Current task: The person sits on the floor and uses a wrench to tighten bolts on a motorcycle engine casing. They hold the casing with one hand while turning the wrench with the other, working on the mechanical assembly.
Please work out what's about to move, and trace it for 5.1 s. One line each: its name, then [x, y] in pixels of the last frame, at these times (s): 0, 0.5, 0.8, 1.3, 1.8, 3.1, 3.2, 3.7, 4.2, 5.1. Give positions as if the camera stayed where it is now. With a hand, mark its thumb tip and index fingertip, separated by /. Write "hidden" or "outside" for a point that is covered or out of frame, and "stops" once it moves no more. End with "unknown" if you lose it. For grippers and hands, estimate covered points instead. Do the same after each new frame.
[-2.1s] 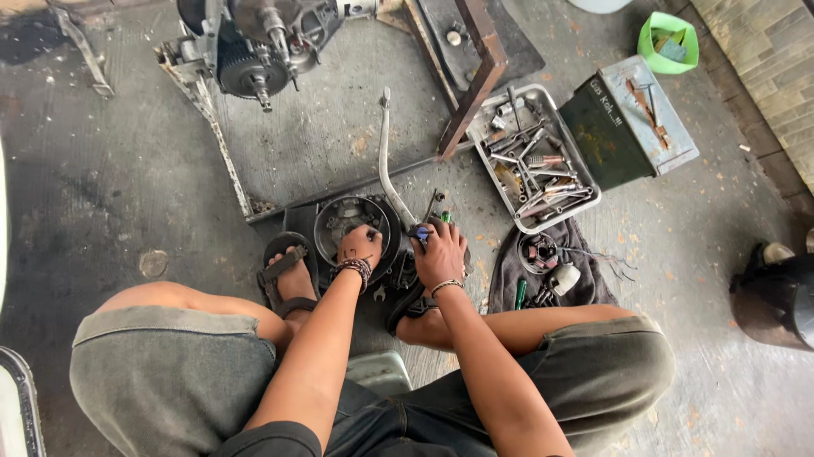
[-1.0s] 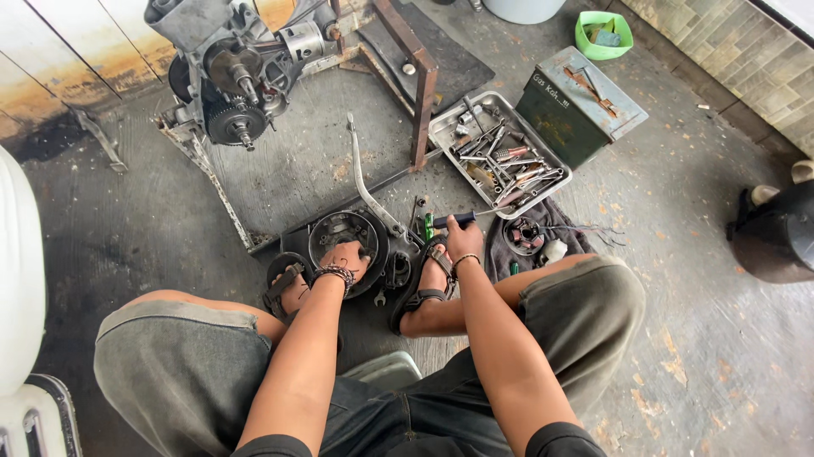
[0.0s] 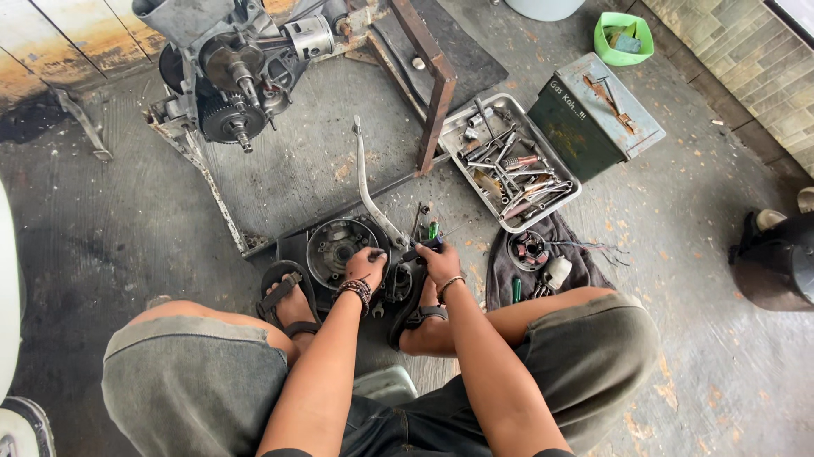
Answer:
blue-handled screwdriver: [432, 245] [436, 223] [435, 224] [435, 223] [432, 225] [434, 213] [428, 228] [419, 216] [423, 245] [445, 254]
engine casing with kick-start lever: [357, 256] [355, 256] [354, 257] [355, 257] [352, 251] [363, 290] [363, 290] [355, 254] [359, 260] [366, 266]
left hand: [385, 255]/[383, 254] [382, 249]/[381, 249] [385, 249]/[384, 250] [386, 247]/[386, 247] [394, 253]/[390, 227] [376, 240]/[372, 233] [350, 234]/[345, 231] [386, 229]/[392, 218] [405, 248]/[391, 228] [400, 233]/[390, 214]
right hand: [415, 246]/[421, 246] [420, 230]/[425, 232] [417, 229]/[424, 230] [419, 229]/[424, 229] [416, 230]/[424, 228] [442, 232]/[447, 229] [433, 246]/[439, 242] [416, 232]/[426, 228] [427, 256]/[434, 255] [449, 260]/[456, 264]

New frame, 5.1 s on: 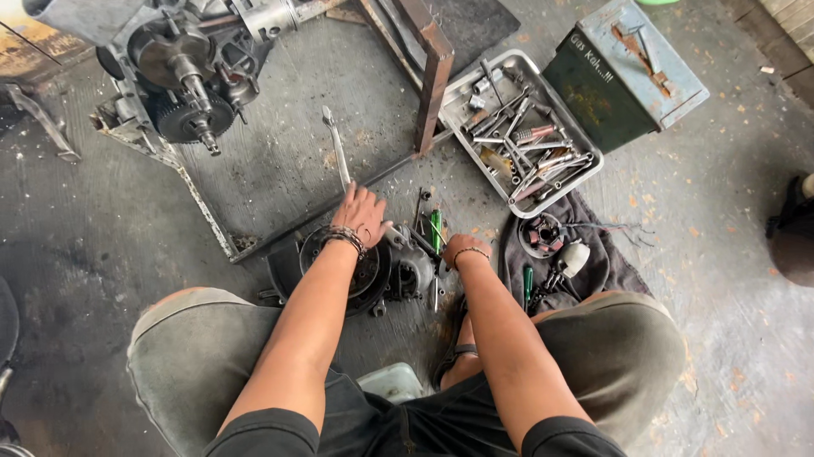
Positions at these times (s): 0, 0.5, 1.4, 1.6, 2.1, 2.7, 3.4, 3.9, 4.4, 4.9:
left hand: [393, 225]/[381, 204] [366, 222]/[364, 196] [369, 229]/[365, 198] [368, 229]/[365, 199] [366, 232]/[365, 202] [371, 233]/[367, 204] stops
right hand: [448, 250]/[457, 253] [395, 233]/[409, 241] [420, 216]/[424, 228] [418, 218]/[427, 225] [405, 225]/[412, 232] [406, 230]/[411, 232] [394, 236]/[405, 239] [394, 233]/[405, 239] [395, 231]/[406, 239] [404, 225]/[409, 237]

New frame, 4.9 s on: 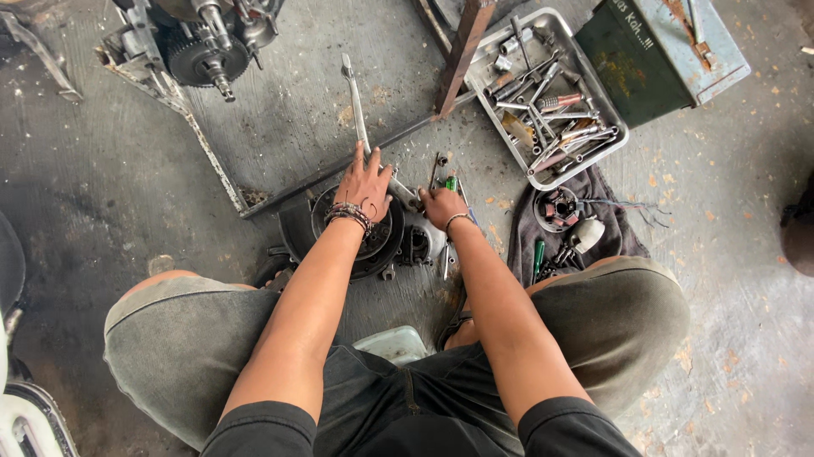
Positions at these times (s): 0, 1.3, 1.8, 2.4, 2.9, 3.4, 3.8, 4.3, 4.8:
blue-handled screwdriver: [464, 201] [464, 201] [485, 195] [427, 199] [428, 187] [420, 190] [418, 191] [419, 193] [416, 202]
left hand: [389, 199]/[386, 169] [396, 195]/[389, 168] [397, 196]/[391, 175] [386, 204]/[389, 186] stops
right hand: [420, 191]/[423, 204] [474, 230]/[482, 220] [477, 210]/[489, 206] [421, 200]/[425, 189] [426, 187]/[430, 179] [416, 189]/[419, 179] [415, 193]/[418, 181] [414, 193]/[417, 181] [410, 201]/[413, 190]

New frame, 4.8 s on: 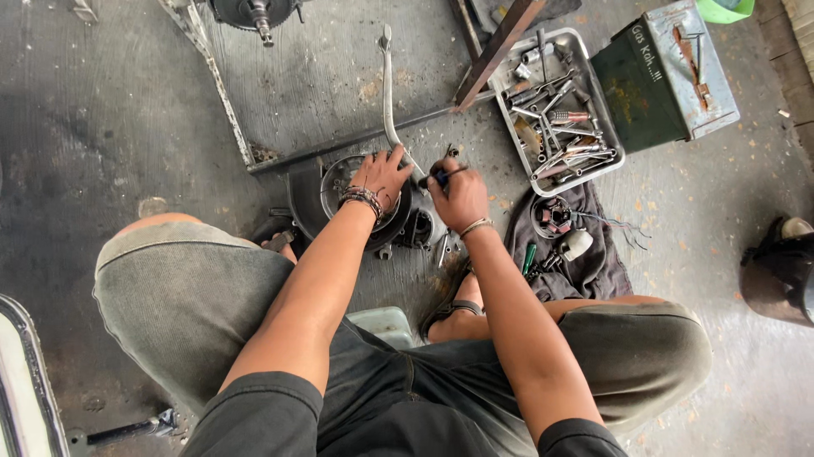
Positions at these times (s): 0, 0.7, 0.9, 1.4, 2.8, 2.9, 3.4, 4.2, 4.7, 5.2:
blue-handled screwdriver: [444, 176] [458, 169] [448, 177] [443, 184] [516, 198] [520, 198] [514, 209] [489, 213] stops
left hand: [397, 189]/[406, 168] [399, 191]/[406, 167] [399, 190]/[406, 167] [398, 190]/[406, 167] [422, 217]/[426, 210] [410, 213]/[431, 195] [382, 209]/[379, 184] [405, 217]/[403, 203] [409, 213]/[408, 201] [399, 206]/[397, 195]
right hand: [430, 181]/[434, 171] [446, 174]/[450, 163] [437, 184]/[441, 174] [431, 191]/[436, 181] [503, 195]/[512, 197] [506, 194]/[515, 199] [495, 212]/[511, 211] [485, 226]/[495, 227] [452, 199]/[449, 193] [453, 191]/[447, 196]

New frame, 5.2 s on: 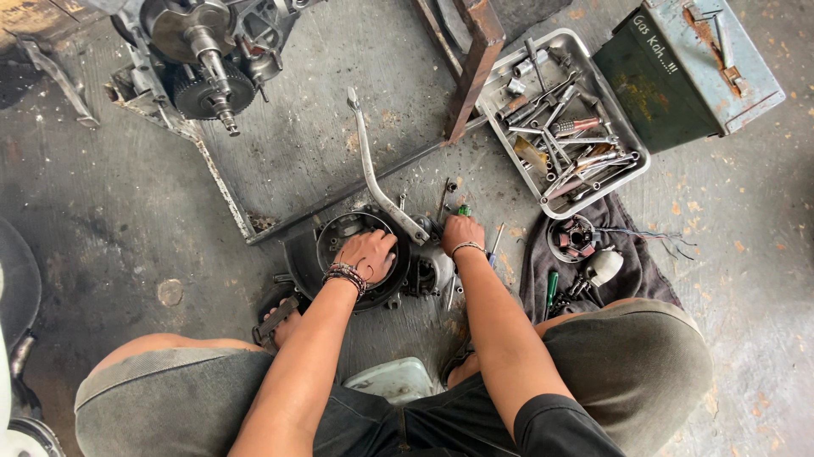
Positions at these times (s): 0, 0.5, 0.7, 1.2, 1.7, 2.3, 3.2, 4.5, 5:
left hand: [393, 257]/[390, 246] [383, 245]/[381, 238] [394, 248]/[393, 242] [405, 252]/[406, 249] [399, 256]/[399, 252] [405, 257]/[403, 254] [401, 254]/[406, 252] [409, 251]/[415, 253] [402, 252]/[406, 245]
right hand: [453, 227]/[449, 232] [450, 213]/[453, 211] [452, 219]/[459, 211] [424, 243]/[427, 237] [451, 224]/[457, 223] [453, 236]/[457, 237] [455, 238]/[457, 239] [435, 231]/[437, 226] [429, 227]/[428, 223]

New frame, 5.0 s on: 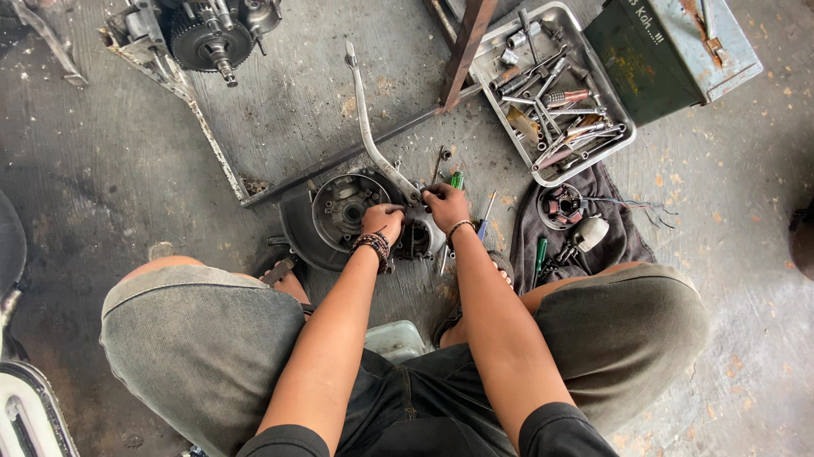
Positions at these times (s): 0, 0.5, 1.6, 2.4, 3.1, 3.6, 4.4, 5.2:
blue-handled screwdriver: [485, 222] [485, 222] [485, 222] [490, 212] [494, 185] hidden hidden hidden
left hand: [400, 214]/[403, 210] [404, 216]/[406, 207] [402, 193]/[413, 178] [394, 199]/[394, 173] [386, 185]/[390, 190] [389, 172]/[388, 179] [385, 172]/[384, 179] [406, 204]/[410, 205]
right hand: [426, 191]/[425, 188] [423, 192]/[425, 193] [412, 214]/[427, 204] [472, 224]/[492, 221] [472, 193]/[488, 196] [402, 253]/[402, 254] [404, 223]/[406, 217] [464, 183]/[464, 175]

